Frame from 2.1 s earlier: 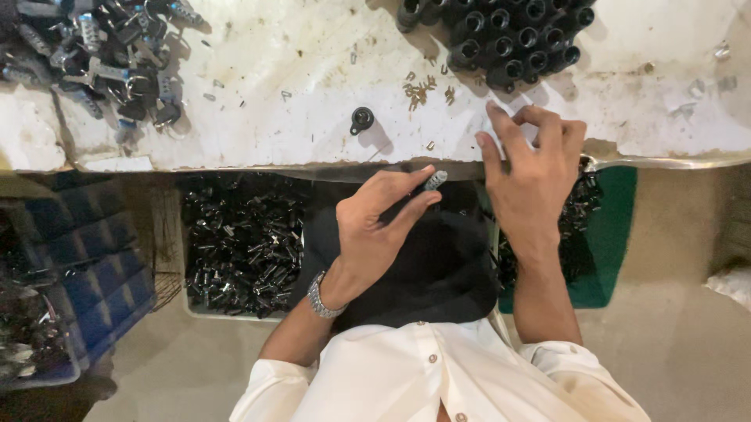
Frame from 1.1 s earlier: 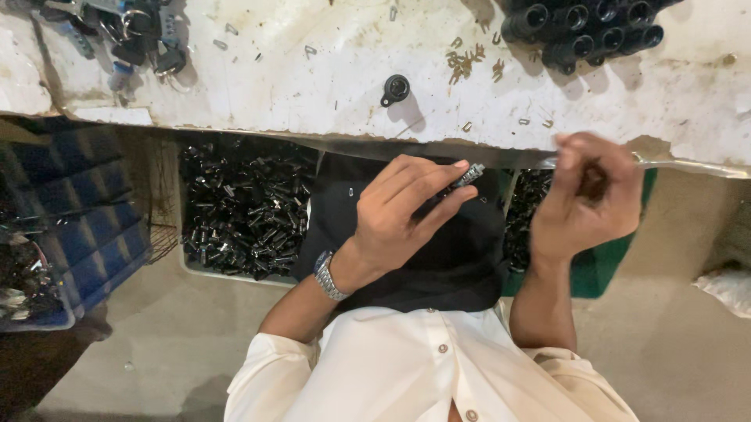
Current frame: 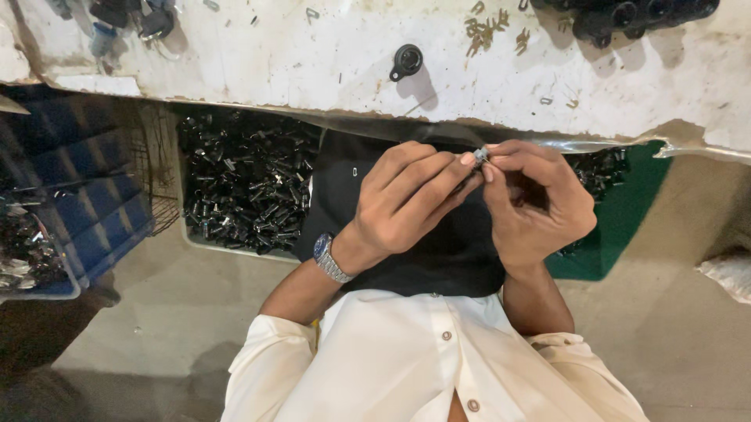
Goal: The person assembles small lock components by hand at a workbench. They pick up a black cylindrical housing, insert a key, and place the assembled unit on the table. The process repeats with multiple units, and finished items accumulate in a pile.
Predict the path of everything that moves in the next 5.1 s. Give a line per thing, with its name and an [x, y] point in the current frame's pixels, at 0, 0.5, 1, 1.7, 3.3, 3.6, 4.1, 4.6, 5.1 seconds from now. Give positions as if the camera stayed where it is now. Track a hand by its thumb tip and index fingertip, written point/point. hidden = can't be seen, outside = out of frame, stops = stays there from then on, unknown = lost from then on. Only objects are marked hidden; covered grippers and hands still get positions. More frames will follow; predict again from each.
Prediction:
silver lock core with key: [479, 156] [489, 171] [481, 145] [414, 200] hidden hidden hidden hidden hidden
black cylindrical lock housing: [407, 61] [407, 61] [447, 143] [400, 190] hidden hidden hidden hidden hidden
silver lock core with key: hidden hidden hidden hidden [447, 67] [481, 78] [479, 136] [537, 123] [530, 107]
left hand: [473, 174]/[465, 156] [469, 204]/[448, 154] [442, 152]/[458, 110] [382, 181]/[360, 122] [416, 108]/[430, 78] [431, 128]/[450, 109] [443, 119]/[449, 107] outside outside
right hand: [489, 158]/[505, 158] [501, 168]/[497, 155] [502, 160]/[483, 138] [436, 184]/[441, 150] unknown

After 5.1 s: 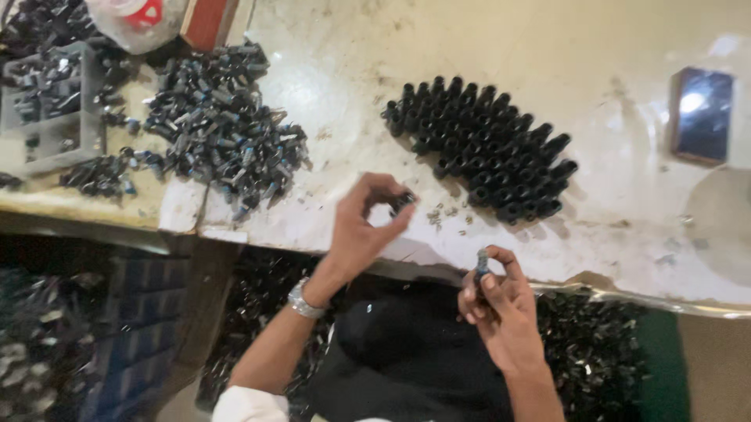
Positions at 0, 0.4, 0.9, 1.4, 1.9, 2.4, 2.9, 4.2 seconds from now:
silver lock core with key: [482, 264] [451, 291] [400, 316] hidden hidden hidden hidden hidden
black cylindrical lock housing: [401, 203] [419, 283] [390, 311] hidden hidden hidden hidden hidden
silver lock core with key: hidden hidden hidden hidden [340, 182] [430, 270] [456, 288] hidden
black cylindrical lock housing: hidden [442, 172] [442, 172] [442, 172] [442, 172] [442, 172] [442, 172] [444, 284]
left hand: [408, 207]/[396, 188] [417, 288]/[407, 254] [376, 308]/[374, 276] [296, 175]/[305, 149] [335, 187]/[334, 173] [416, 268]/[426, 266] [443, 294]/[444, 285] [440, 305]/[459, 278]
right hand: [488, 275]/[484, 254] [464, 303]/[462, 294] [415, 321]/[419, 293] [471, 252]/[474, 245] [463, 269]/[463, 256] [441, 269]/[452, 266] [461, 291]/[466, 271] [461, 315]/[466, 303]

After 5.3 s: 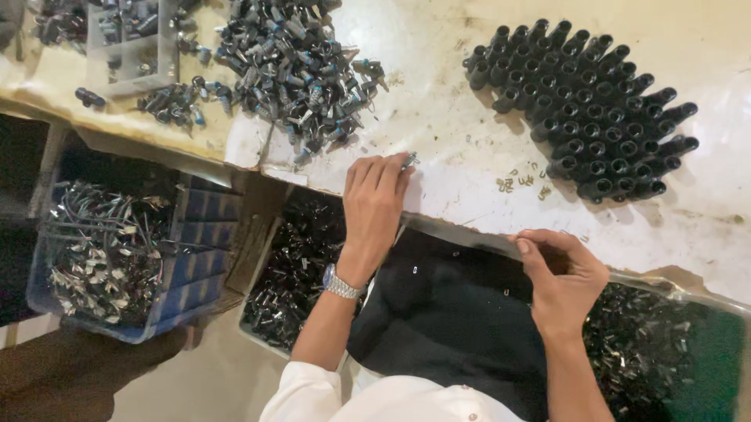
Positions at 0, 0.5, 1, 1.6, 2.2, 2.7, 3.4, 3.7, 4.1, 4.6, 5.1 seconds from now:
silver lock core with key: [408, 163] [496, 240] [540, 246] [521, 241] [511, 253] hidden hidden hidden hidden hidden hidden
black cylindrical lock housing: [479, 76] [479, 76] [479, 76] [501, 233] [503, 246] hidden hidden hidden hidden hidden hidden
silver lock core with key: hidden hidden hidden hidden hidden hidden [417, 121] [492, 232] [513, 252] [573, 260] [534, 256]
black cylindrical lock housing: [503, 101] [503, 101] [503, 101] [503, 101] [503, 101] [503, 101] [503, 101] [503, 101] [503, 101] [503, 101] [505, 244]
left hand: [412, 175]/[406, 158] [496, 254]/[491, 237] [478, 120]/[474, 103] [506, 241]/[518, 212] [492, 258]/[504, 230] [360, 241]/[378, 218] [426, 137]/[417, 124] [487, 241]/[486, 217] [490, 267]/[504, 247] [506, 143]/[507, 119] [496, 247]/[514, 217]
right hand: [524, 238]/[527, 231] [506, 248]/[517, 243] [553, 244]/[544, 235] [536, 251]/[530, 240] [501, 256]/[516, 257] [502, 219]/[518, 185] [525, 242]/[532, 237] [522, 249]/[531, 244] [516, 264]/[528, 252] [580, 258]/[574, 248] [551, 264]/[543, 254]

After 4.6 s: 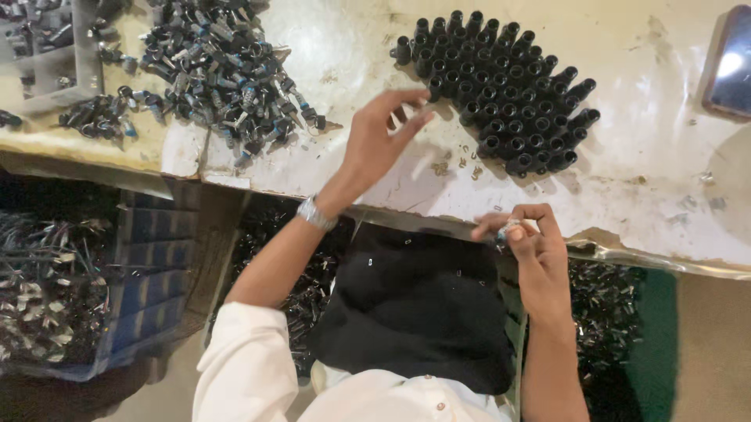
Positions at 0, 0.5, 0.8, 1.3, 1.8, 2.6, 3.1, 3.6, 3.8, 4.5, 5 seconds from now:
silver lock core with key: [506, 232] [473, 233] [444, 245] [347, 251] hidden hidden hidden hidden hidden hidden hidden
black cylindrical lock housing: [435, 90] [445, 224] [431, 241] [327, 259] hidden hidden hidden hidden hidden hidden hidden
silver lock core with key: hidden hidden hidden hidden hidden [442, 223] [485, 222] [468, 214] [456, 224] hidden hidden
black cylindrical lock housing: [402, 50] [402, 50] [402, 50] [402, 50] [402, 50] [402, 50] [402, 50] [436, 199] [436, 218] hidden hidden
left hand: [436, 129]/[434, 107] [437, 229]/[450, 198] [433, 249]/[438, 201] [324, 257]/[342, 224] [317, 102]/[305, 99] [434, 243]/[434, 218] [409, 82]/[407, 50] [430, 201]/[445, 178] [432, 228]/[447, 196] [301, 246]/[314, 221] [293, 139]/[278, 127]
right hand: [510, 229]/[506, 222] [488, 239]/[481, 231] [457, 260]/[457, 256] [446, 209]/[454, 181] [488, 194]/[493, 190] [452, 232]/[462, 223] [492, 222]/[489, 215] [473, 228]/[469, 210] [466, 235]/[466, 225] [447, 234]/[442, 216] [465, 237]/[467, 231]

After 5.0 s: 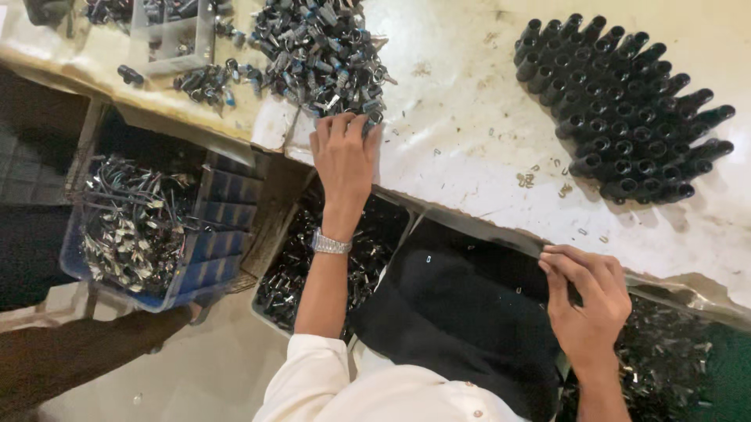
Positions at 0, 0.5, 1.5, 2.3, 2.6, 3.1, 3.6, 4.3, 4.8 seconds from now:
silver lock core with key: [368, 124] [480, 225] [589, 268] [574, 246] [518, 258] [405, 263] hidden hidden hidden
black cylindrical lock housing: hidden hidden [555, 86] [536, 205] [504, 241] [392, 252] hidden hidden hidden
silver lock core with key: hidden hidden hidden hidden hidden hidden [360, 92] [506, 239] [542, 247]
left hand: [378, 128]/[365, 114] [470, 226]/[486, 225] [553, 107]/[554, 77] [540, 210]/[527, 193] [499, 250]/[502, 222] [386, 256]/[396, 211] [372, 107]/[371, 89] [494, 241]/[504, 235] [530, 259]/[532, 246]
right hand: [542, 256]/[547, 250] [526, 250]/[537, 239] [599, 261]/[586, 252] [586, 259]/[581, 245] [530, 268]/[533, 259] [501, 250]/[512, 223] [559, 219]/[571, 220] [517, 240]/[529, 237] [551, 255]/[563, 252]

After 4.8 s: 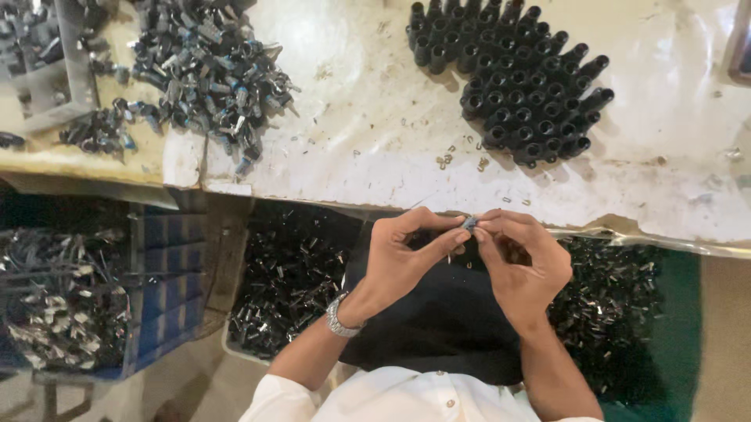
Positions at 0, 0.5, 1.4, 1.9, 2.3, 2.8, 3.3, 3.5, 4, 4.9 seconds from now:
silver lock core with key: [469, 224] [478, 246] [465, 234] [375, 264] hidden hidden hidden hidden hidden hidden
black cylindrical lock housing: [437, 61] [437, 61] [446, 225] [351, 261] hidden hidden hidden hidden hidden hidden
silver lock core with key: hidden hidden hidden hidden hidden [373, 197] [450, 229] [451, 230] [473, 241] [472, 229]
black cylindrical lock housing: [421, 54] [421, 54] [421, 54] [421, 54] [421, 54] [421, 54] [421, 54] [421, 54] [421, 54] [443, 224]
left hand: [460, 238]/[461, 225] [467, 213]/[463, 209] [443, 234]/[444, 200] [352, 260]/[337, 210] [266, 177]/[248, 167] [378, 201]/[369, 185] [438, 231]/[438, 240] [439, 233]/[440, 239] [439, 206]/[441, 199] [441, 230]/[432, 195]
right hand: [479, 230]/[488, 224] [488, 243]/[486, 234] [479, 247]/[480, 237] [435, 244]/[437, 210] [470, 186]/[475, 168] [474, 213]/[474, 200] [462, 233]/[470, 227] [464, 237]/[469, 230] [484, 245]/[485, 232] [485, 243]/[477, 233]

